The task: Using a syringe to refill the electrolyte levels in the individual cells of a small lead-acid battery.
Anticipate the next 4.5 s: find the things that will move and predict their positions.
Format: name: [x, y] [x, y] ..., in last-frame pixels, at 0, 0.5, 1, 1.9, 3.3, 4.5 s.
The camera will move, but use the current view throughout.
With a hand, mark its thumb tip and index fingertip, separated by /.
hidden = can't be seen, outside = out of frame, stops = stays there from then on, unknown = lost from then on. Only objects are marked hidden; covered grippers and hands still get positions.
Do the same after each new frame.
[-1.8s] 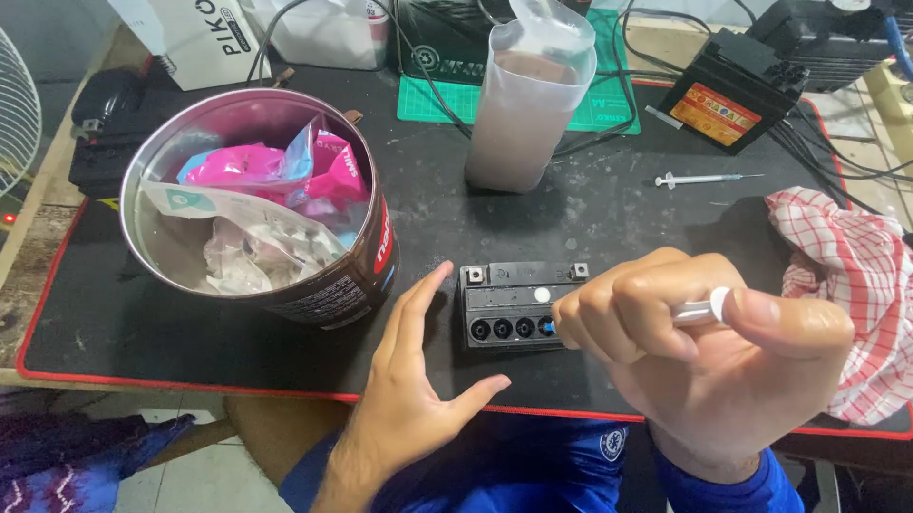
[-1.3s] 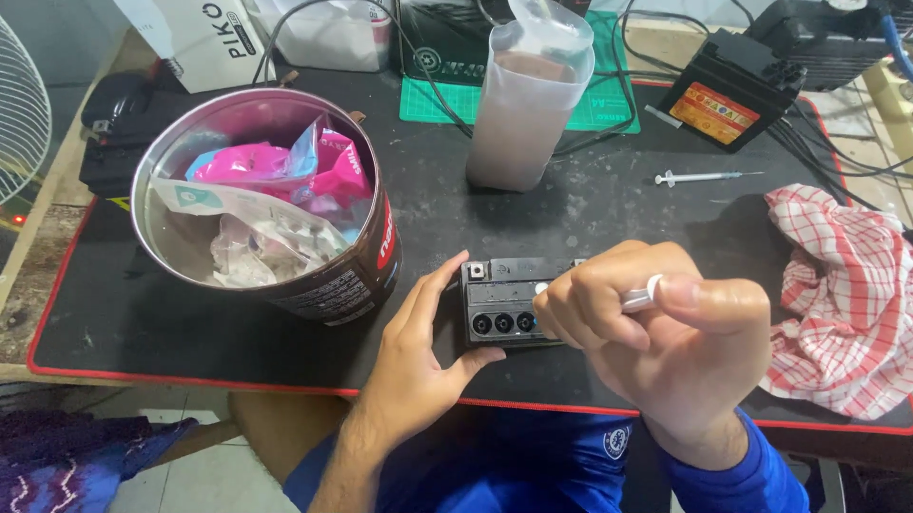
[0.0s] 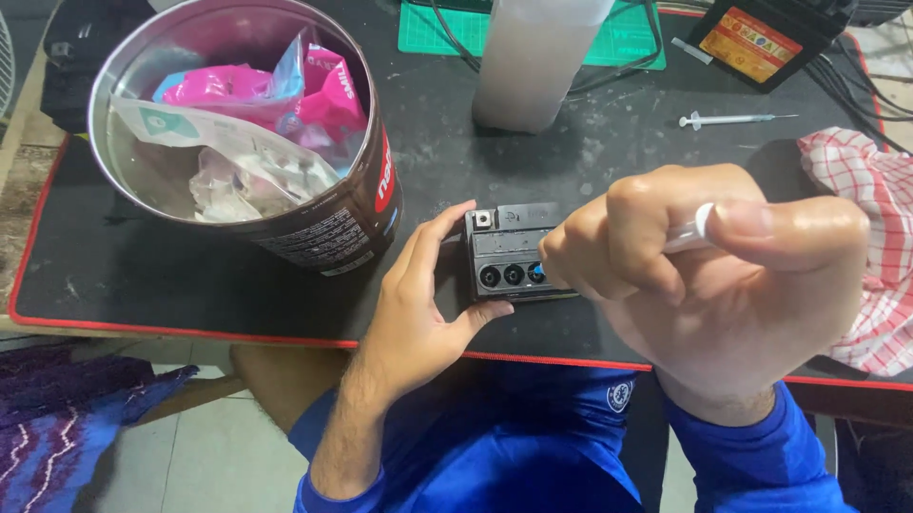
large syringe with blue needle hub: [642, 247] [569, 253] [566, 233] [565, 241] [581, 245] [544, 258]
right hand: [733, 226]/[681, 282] [629, 237]/[595, 292] [621, 218]/[544, 271] [607, 220]/[627, 252] [652, 233]/[612, 267] [599, 240]/[575, 230]

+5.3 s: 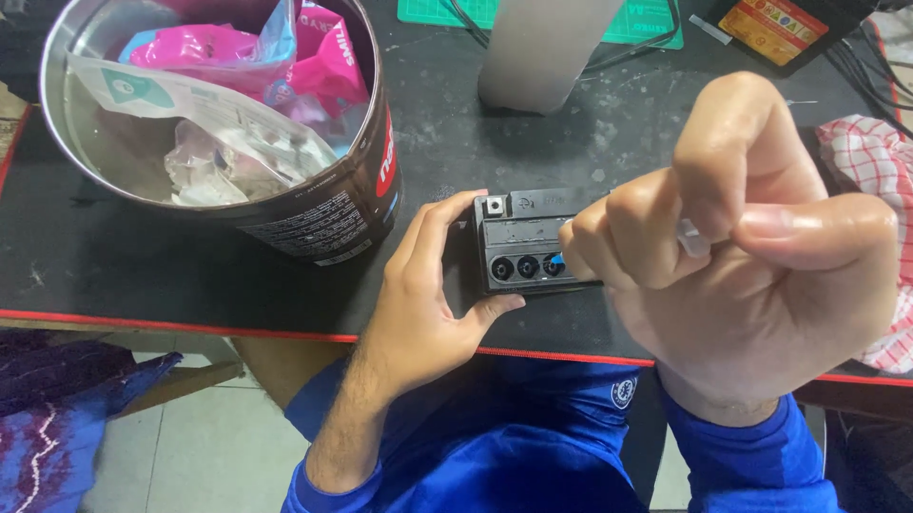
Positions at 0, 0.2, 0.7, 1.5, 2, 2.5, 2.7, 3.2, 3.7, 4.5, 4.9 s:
large syringe with blue needle hub: [651, 244] [627, 247] [678, 254] [618, 246] [568, 241] [569, 225] [569, 225] [606, 234] [680, 259] [824, 354] [850, 375]
translucent plastic container with flip lid: [541, 48] [541, 48] [541, 48] [541, 48] outside [571, 10] [588, 17] [656, 97] [726, 177] [733, 201] [733, 201]
left hand: [519, 297]/[480, 196] [521, 298]/[481, 195] [516, 301]/[475, 199] [594, 246]/[630, 213] [603, 242]/[599, 214] [593, 230]/[590, 203] [587, 231]/[590, 206] [628, 244]/[631, 211] [701, 258]/[699, 234] [841, 353]/[862, 347] [887, 378]/outside
right hand: [756, 232]/[714, 214] [704, 233]/[688, 218] [810, 234]/[777, 238] [604, 339]/[564, 277] [567, 77]/outside [526, 98]/outside [538, 107]/outside [600, 166]/[644, 69] [642, 232]/[697, 137] [889, 358]/outside [836, 435]/[860, 384]

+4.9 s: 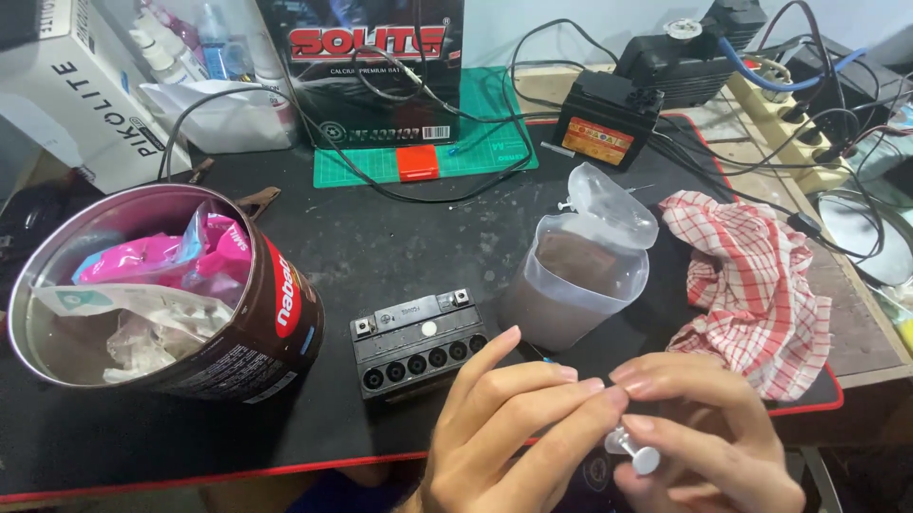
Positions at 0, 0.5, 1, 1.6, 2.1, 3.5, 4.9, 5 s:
large syringe with blue needle hub: [599, 416] [770, 380] [792, 287] [721, 236] [705, 242] [663, 231] [684, 249] [675, 242]
left hand: [584, 416]/[620, 404] [456, 403]/[327, 320] [454, 375]/[355, 311] [451, 376]/[360, 307] [443, 378]/[360, 307] [656, 232]/[638, 237] [672, 256]/[659, 247] [666, 245]/[666, 235]
right hand: [624, 468]/[628, 421] [898, 438]/[877, 375] [888, 331]/[842, 281] [787, 233]/[768, 214] [768, 252]/[758, 245] [717, 230]/[687, 246] [786, 254]/[740, 251] [750, 252]/[711, 240]

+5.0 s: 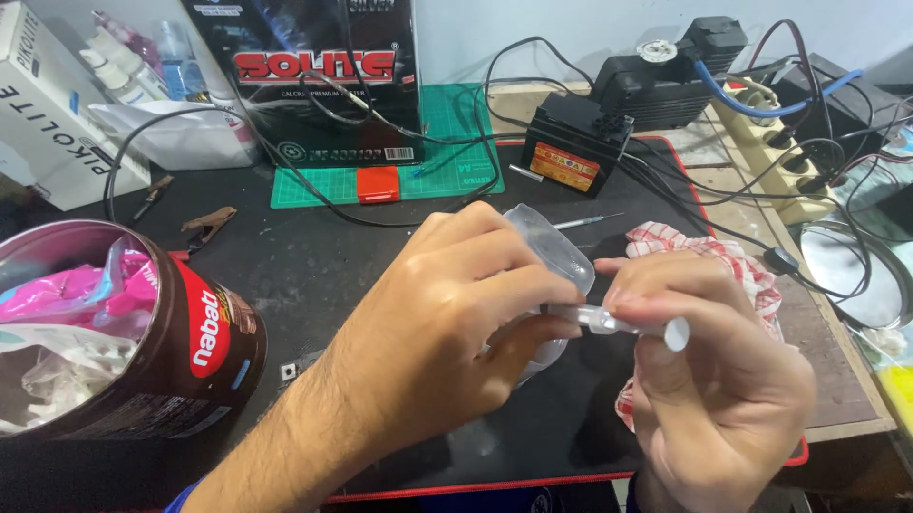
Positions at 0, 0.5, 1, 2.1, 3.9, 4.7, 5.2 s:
large syringe with blue needle hub: [582, 316] [568, 314] [571, 318] [558, 325] [577, 420] [342, 460] [366, 446]
small black battery with six open cells: [342, 388] [342, 388] [342, 388] [342, 388] [354, 412] stops
left hand: [575, 317]/[572, 308] [562, 309]/[549, 317] [556, 313]/[544, 314] [546, 320]/[531, 324] [349, 469]/[293, 393] [346, 475]/[290, 398] [345, 476]/[292, 395]
right hand: [653, 338]/[622, 315] [607, 307]/[600, 312] [663, 330]/[661, 328] [646, 325]/[637, 332] [637, 441]/[665, 444] outside/[440, 452] [344, 461]/[429, 446]

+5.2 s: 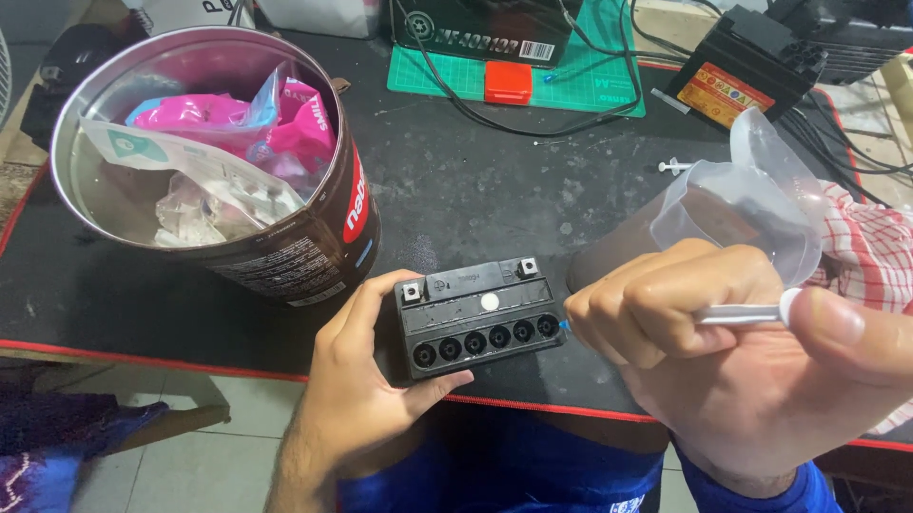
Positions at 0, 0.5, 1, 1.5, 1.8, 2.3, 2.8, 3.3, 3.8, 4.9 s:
large syringe with blue needle hub: [692, 315] [709, 317] [661, 331] [622, 330] [610, 326] [677, 341] [581, 327] [557, 321] [579, 326] [500, 330]
right hand: [793, 304]/[734, 335] [836, 301]/[755, 336] [775, 329]/[717, 351] [689, 339]/[680, 340] [657, 328]/[664, 334] [662, 370]/[722, 369] [625, 314]/[652, 356] [591, 310]/[632, 333] [588, 356]/[662, 347] [528, 340]/[578, 355]

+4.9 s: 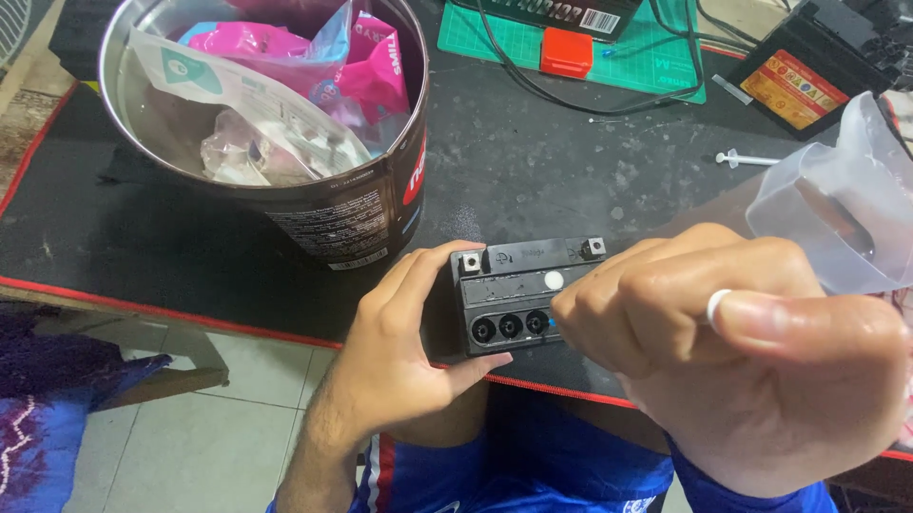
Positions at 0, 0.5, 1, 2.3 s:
large syringe with blue needle hub: [649, 313] [709, 318] [634, 311] [584, 331]
right hand: [728, 326]/[734, 349] [753, 305]/[757, 351] [633, 277]/[664, 332] [633, 323]/[640, 350]

